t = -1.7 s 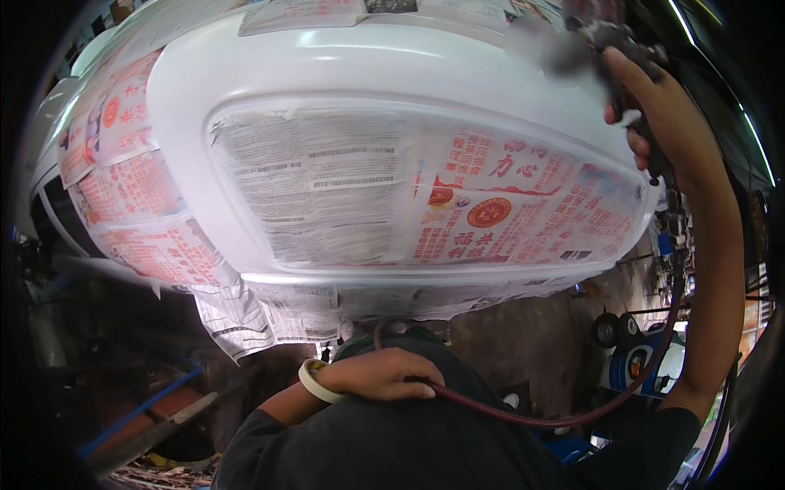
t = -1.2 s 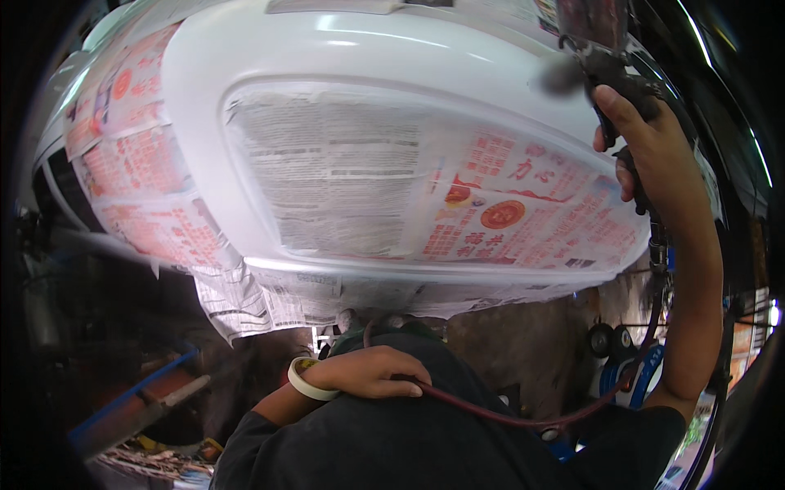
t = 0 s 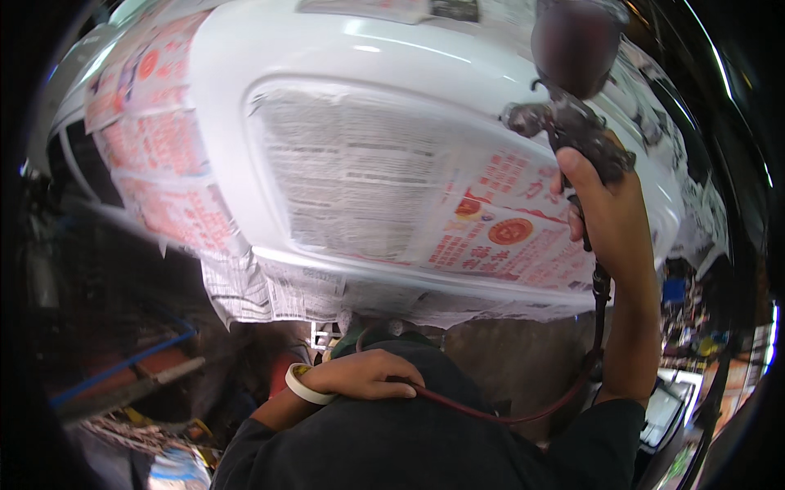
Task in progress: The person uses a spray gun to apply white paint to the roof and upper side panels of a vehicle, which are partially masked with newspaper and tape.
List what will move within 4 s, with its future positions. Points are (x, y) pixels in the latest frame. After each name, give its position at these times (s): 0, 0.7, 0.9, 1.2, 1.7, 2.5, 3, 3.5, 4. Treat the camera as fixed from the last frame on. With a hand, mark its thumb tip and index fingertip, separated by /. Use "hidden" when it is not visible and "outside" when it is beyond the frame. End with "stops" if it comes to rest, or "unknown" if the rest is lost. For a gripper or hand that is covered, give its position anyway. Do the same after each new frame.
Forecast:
metal spray gun with paint cup: (573, 120) (612, 247) (591, 224) (520, 174) (314, 120) (243, 72) outside (187, 6) outside
red air hose: (540, 414) (454, 403) (457, 402) (447, 394) (454, 381) (532, 338) (532, 313) (520, 275) (497, 238)
round paint cup lid: (581, 6) hidden hidden hidden outside hidden hidden hidden hidden
left hand: (413, 395)/(421, 387) (413, 386)/(415, 380) (411, 387)/(412, 381) (406, 390)/(408, 383) (394, 394)/(399, 385) (405, 393)/(412, 379) (400, 388)/(407, 374) (390, 386)/(399, 374) (381, 381)/(391, 369)
right hand: (560, 152)/(561, 148) (598, 249)/(602, 247) (576, 234)/(582, 229) (500, 205)/(515, 192) (309, 161)/(333, 134) (239, 109)/(276, 92) (232, 32)/(283, 14) (181, 36)/(232, 14) outside

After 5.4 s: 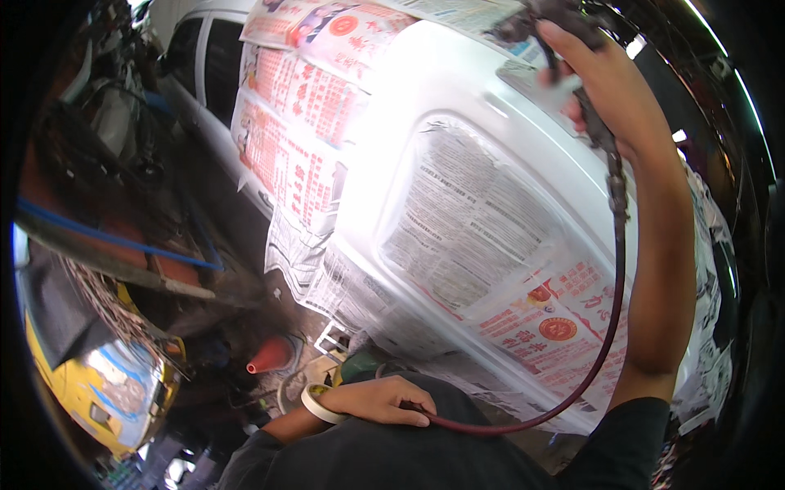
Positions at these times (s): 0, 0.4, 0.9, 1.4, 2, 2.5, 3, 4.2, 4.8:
metal spray gun with paint cup: (554, 22) (557, 55) (700, 254) (643, 441) (501, 395) (483, 391) (708, 330) (711, 378) (711, 370)
red air hose: (569, 402) (575, 420) outside (502, 485) hidden hidden (526, 489) (559, 483) outside
round paint cup lid: hidden hidden hidden (690, 423) (520, 389) (498, 381) (746, 285) (739, 356) hidden
left hand: (425, 423)/(431, 417) (433, 429)/(438, 424) (454, 433)/(454, 429) (461, 406)/(454, 405) (469, 388)/(460, 390) (464, 385)/(457, 388) (464, 404)/(463, 403) (477, 436)/(479, 432) (488, 434)/(489, 431)
right hand: (536, 15)/(534, 46) (539, 47)/(537, 76) (698, 265)/(689, 280) (631, 444)/(631, 435) (503, 414)/(506, 406) (502, 406)/(506, 390) (708, 341)/(689, 345) (710, 374)/(700, 382) (709, 375)/(701, 374)

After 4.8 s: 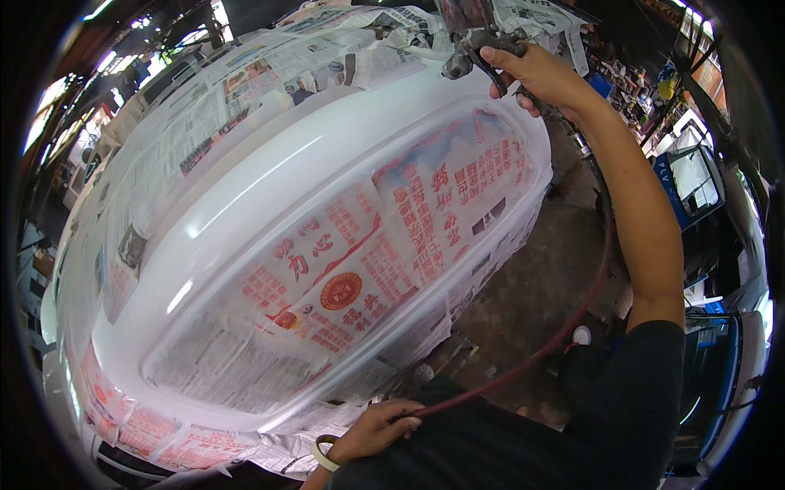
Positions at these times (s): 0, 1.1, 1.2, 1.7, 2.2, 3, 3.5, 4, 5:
metal spray gun with paint cup: (481, 47) (563, 52) (562, 51) (566, 73) (587, 103) (592, 148) (566, 118) (571, 150) (543, 217)
red air hose: (558, 342) (539, 260) (536, 252) (536, 257) (506, 329) (534, 295) (539, 331) (519, 329) (522, 343)
round paint cup lid: hidden (568, 27) (568, 27) (576, 50) (599, 77) (610, 126) (585, 69) (594, 124) (556, 178)
left hand: (416, 422)/(423, 410) (426, 368)/(430, 367) (426, 366)/(429, 364) (435, 362)/(434, 357) (446, 372)/(450, 366) (423, 382)/(425, 374) (425, 384)/(431, 378) (425, 385)/(428, 380) (426, 392)/(431, 385)
right hand: (483, 55)/(485, 65) (549, 46)/(548, 61) (546, 45)/(546, 60) (559, 72)/(557, 81) (579, 103)/(578, 114) (582, 148)/(581, 154) (562, 128)/(557, 136) (563, 154)/(560, 162) (535, 226)/(542, 228)

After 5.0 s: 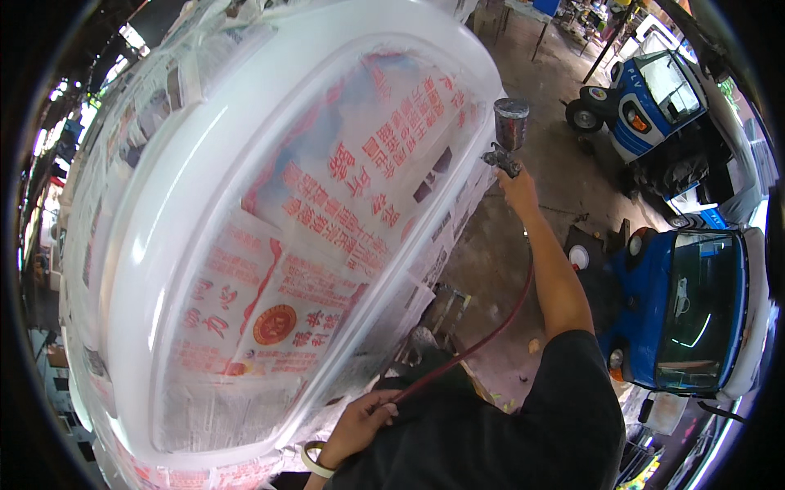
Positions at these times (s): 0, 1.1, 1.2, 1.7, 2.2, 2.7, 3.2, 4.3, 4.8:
metal spray gun with paint cup: (504, 158) (368, 400) (366, 414) (383, 417) (411, 407) (429, 428) (420, 447) (422, 449) (428, 447)
red air hose: (497, 331) (377, 423) (381, 425) (393, 425) hidden hidden hidden (458, 432) (439, 440)
round paint cup lid: (512, 108) (345, 369) (341, 390) (356, 405) (394, 409) (399, 449) (398, 470) (393, 489) (410, 472)
left hand: (393, 408)/(400, 395) (370, 453)/(371, 441) (374, 460)/(373, 453) (480, 429)/(483, 427) (355, 449)/(341, 444) (412, 454)/(394, 443) (406, 476)/(391, 466) outside/(388, 477) (416, 477)/(402, 468)
right hand: (495, 171)/(505, 170) (382, 416)/(376, 403) (382, 422)/(375, 411) (394, 422)/(388, 412) (424, 411)/(413, 407) (440, 431)/(424, 428) (433, 448)/(415, 445) (438, 449)/(420, 446) (439, 451)/(421, 448)

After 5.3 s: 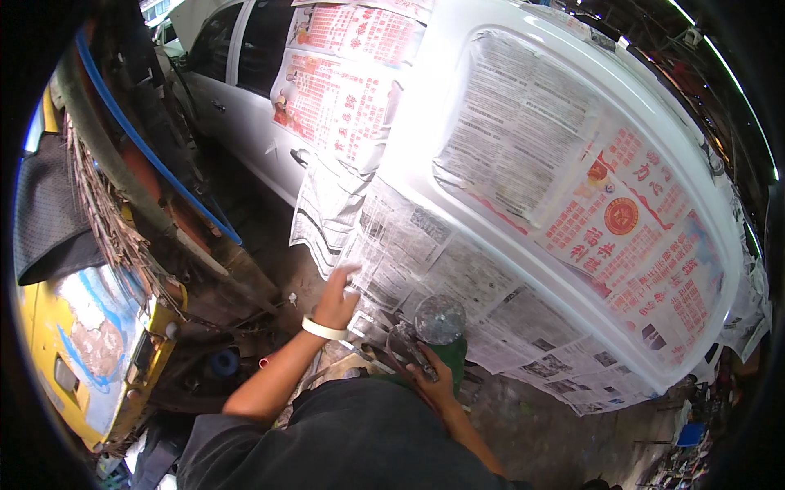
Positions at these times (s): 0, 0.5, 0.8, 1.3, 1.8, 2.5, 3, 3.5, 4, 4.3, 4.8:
metal spray gun with paint cup: (417, 350) (453, 287) (497, 156) (443, 178) (443, 117) (388, 155) (456, 11) outside outside outside outside
red air hose: (395, 355) (447, 423) (488, 401) (464, 402) (463, 385) (440, 387) (505, 312) (524, 330) (519, 281) (532, 324) (549, 312)
round paint cup lid: (439, 318) (470, 234) (498, 69) (422, 115) (420, 46) (357, 109) outside outside outside outside outside
left hand: (373, 311)/(374, 277) (386, 375)/(393, 369) (358, 379)/(363, 372) (360, 386)/(365, 382) (357, 381)/(362, 377) (346, 388)/(353, 381) (372, 385)/(380, 372) (393, 399)/(403, 381) (393, 390)/(401, 384) (399, 397)/(407, 391) (397, 400)/(404, 395)
right hand: (408, 365)/(418, 346) (443, 313)/(454, 297) (485, 177)/(500, 175) (440, 195)/(459, 193) (435, 140)/(458, 140) (385, 168)/(405, 160) (452, 28)/(471, 34) outside outside (472, 7)/(492, 15) outside/(534, 3)

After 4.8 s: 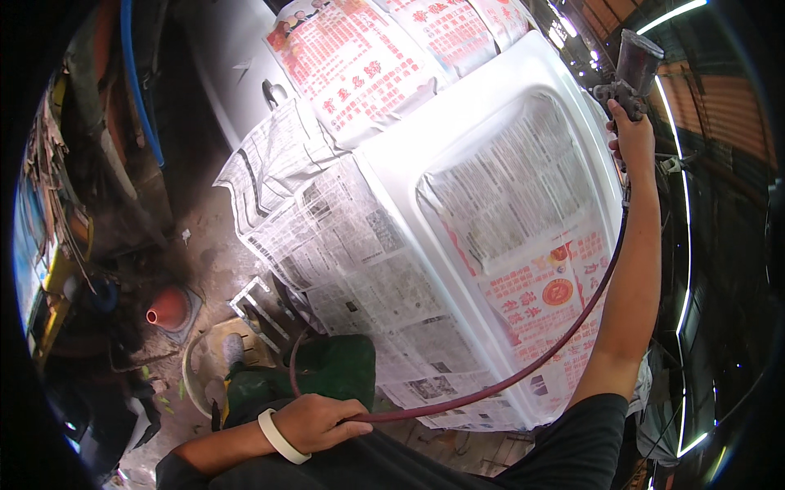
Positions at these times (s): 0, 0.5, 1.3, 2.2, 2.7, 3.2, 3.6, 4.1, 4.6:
metal spray gun with paint cup: (622, 96) (584, 113) (346, 315) (304, 357) (258, 379) (252, 389) (296, 412) (356, 441) (364, 460)
red air hose: (521, 374) (491, 392) (300, 395) (357, 457) (375, 428) (336, 389) (269, 338) (286, 419) (255, 417)
round paint cup lid: (643, 43) (607, 48) (345, 283) (297, 319) (218, 353) (217, 386) (275, 407) (377, 437) (381, 457)
left hand: (366, 431)/(363, 422) (358, 435)/(351, 427) (277, 379)/(283, 369) (245, 355)/(251, 345) (239, 382)/(245, 370) (256, 384)/(259, 370) (264, 378)/(264, 368) (274, 365)/(272, 362) (259, 371)/(258, 365)
right hand: (609, 101)/(614, 113) (570, 125)/(579, 138) (340, 356)/(346, 328) (303, 390)/(309, 365) (277, 399)/(267, 376) (272, 397)/(257, 377) (305, 420)/(299, 405) (349, 450)/(356, 443) (357, 464)/(363, 461)

